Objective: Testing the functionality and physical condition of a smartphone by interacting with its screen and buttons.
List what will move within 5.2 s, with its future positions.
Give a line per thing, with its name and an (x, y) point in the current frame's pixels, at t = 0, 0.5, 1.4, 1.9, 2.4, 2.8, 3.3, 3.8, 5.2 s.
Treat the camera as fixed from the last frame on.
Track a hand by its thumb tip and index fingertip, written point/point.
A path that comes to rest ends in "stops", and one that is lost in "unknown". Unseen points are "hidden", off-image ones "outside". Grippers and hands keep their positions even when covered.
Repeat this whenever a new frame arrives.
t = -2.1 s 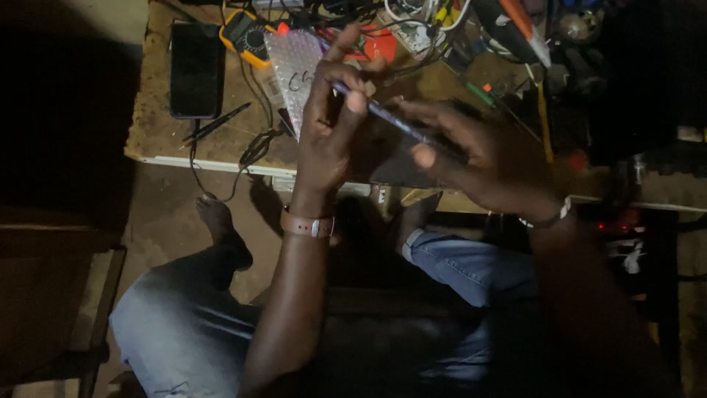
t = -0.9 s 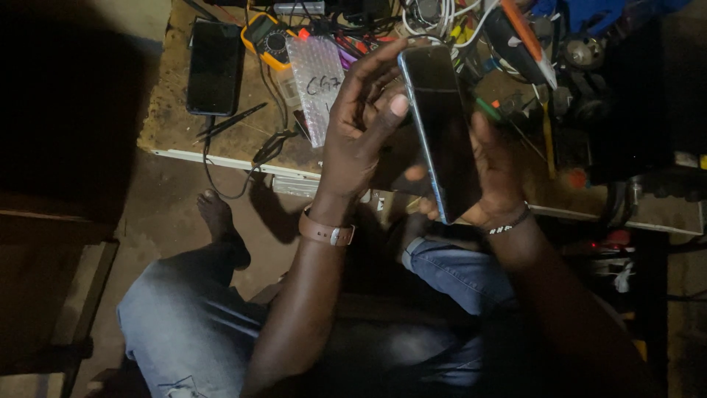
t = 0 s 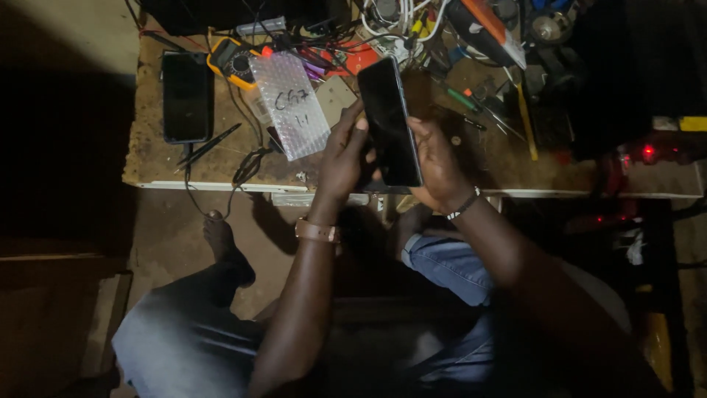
left hand: (364, 121)/(370, 96) (360, 122)/(359, 100) (363, 128)/(360, 105) (365, 127)/(356, 100) (365, 128)/(360, 106) (366, 129)/(359, 107) (358, 123)/(359, 100) (367, 125)/(351, 96) (329, 126)/(362, 94)
right hand: (413, 119)/(380, 125) (421, 123)/(408, 120) (406, 119)/(389, 120) (402, 120)/(388, 123) (402, 119)/(388, 122) (402, 118)/(381, 116) (404, 120)/(384, 120) (407, 104)/(426, 136) (471, 148)/(478, 154)

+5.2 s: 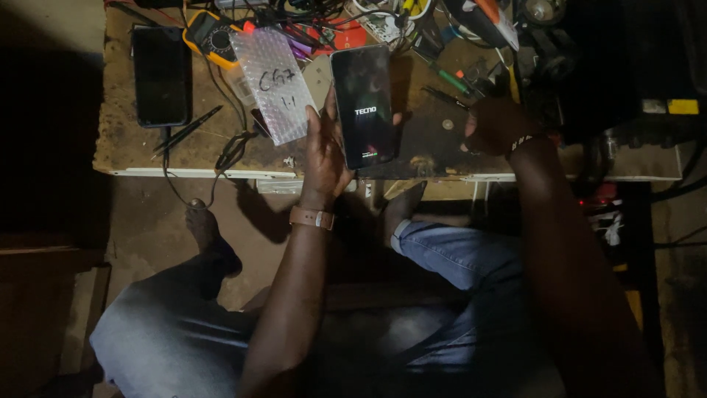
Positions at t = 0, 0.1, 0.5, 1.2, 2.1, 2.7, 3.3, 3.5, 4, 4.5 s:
Tecno smartphone: (365, 108) (363, 108) (363, 108) (366, 106) (418, 106) (421, 113) (414, 133) (401, 129) (400, 136) (403, 130)
left hand: (309, 110)/(344, 75) (308, 111)/(342, 75) (307, 112)/(344, 73) (304, 120)/(339, 86) (268, 118)/(370, 76) (254, 139)/(363, 75) (270, 120)/(359, 83) (302, 128)/(362, 79) (320, 129)/(369, 76) (319, 124)/(358, 82)
right hand: (458, 132)/(465, 137) (461, 146)/(468, 142) (458, 142)/(465, 135) (388, 140)/(352, 122) (404, 158)/(338, 171) (394, 126)/(364, 121) (469, 136)/(397, 87) (489, 143)/(416, 76) (518, 160)/(439, 66) (476, 151)/(431, 102)

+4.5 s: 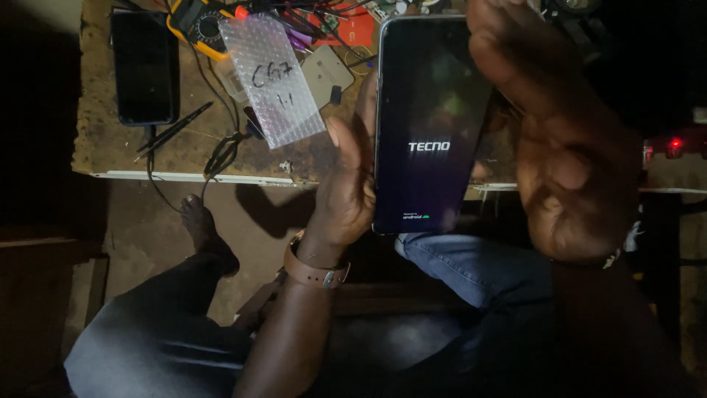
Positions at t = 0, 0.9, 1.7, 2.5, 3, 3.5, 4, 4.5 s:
Tecno smartphone: (430, 133) (322, 108) (308, 114) (331, 107) (365, 112) (376, 106) (356, 116) (362, 114)
left hand: (333, 127)/(377, 69) (287, 188)/(185, 138) (281, 196)/(162, 155) (286, 180)/(190, 135) (217, 133)/(289, 48) (216, 129)/(296, 34) (189, 150)/(280, 45) (192, 148)/(288, 52)
right hand: (524, 168)/(467, 102) (437, 218)/(408, 183) (395, 237)/(369, 191) (382, 228)/(367, 216) (369, 238)/(347, 220) (369, 238)/(351, 219) (364, 243)/(347, 220) (364, 243)/(347, 221)

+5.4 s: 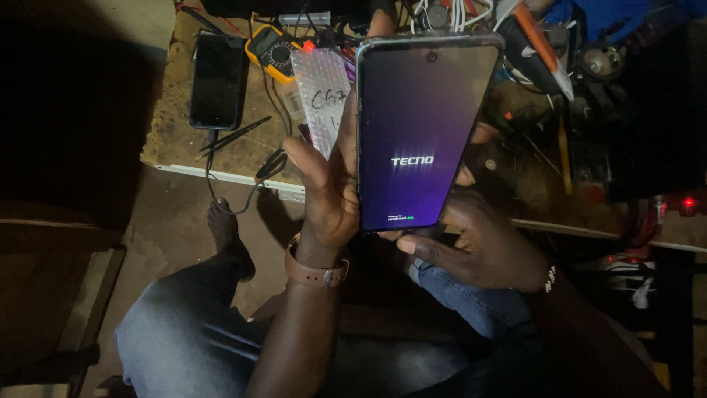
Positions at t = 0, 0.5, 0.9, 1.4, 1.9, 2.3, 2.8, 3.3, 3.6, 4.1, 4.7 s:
Tecno smartphone: (416, 145) (416, 144) (416, 140) (415, 137) (421, 132) (417, 131) (411, 128) (401, 125) (409, 130) (412, 134) (428, 157)
left hand: (302, 161)/(372, 91) (290, 149)/(366, 88) (292, 143)/(366, 87) (279, 140)/(371, 74) (294, 147)/(370, 76) (293, 149)/(370, 87) (343, 145)/(335, 100) (275, 138)/(324, 90) (353, 164)/(335, 100) (365, 150)/(358, 110) (402, 151)/(415, 135)
right hand: (403, 244)/(384, 228) (401, 243)/(387, 225) (402, 243)/(385, 225) (404, 237)/(382, 222) (389, 227)/(388, 241) (389, 226)/(388, 241) (395, 225)/(385, 244) (483, 189)/(380, 220) (485, 191)/(390, 236) (473, 140)/(411, 127) (475, 147)/(419, 136)

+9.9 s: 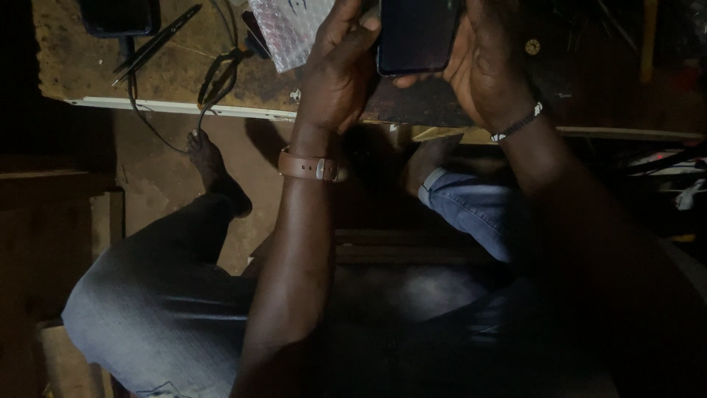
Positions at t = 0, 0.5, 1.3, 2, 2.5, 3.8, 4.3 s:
left hand: (379, 23)/outside (379, 23)/outside (380, 24)/outside (378, 25)/outside (378, 22)/outside (405, 75)/outside (404, 72)/outside
right hand: outside outside outside outside outside (416, 73)/outside (415, 73)/outside

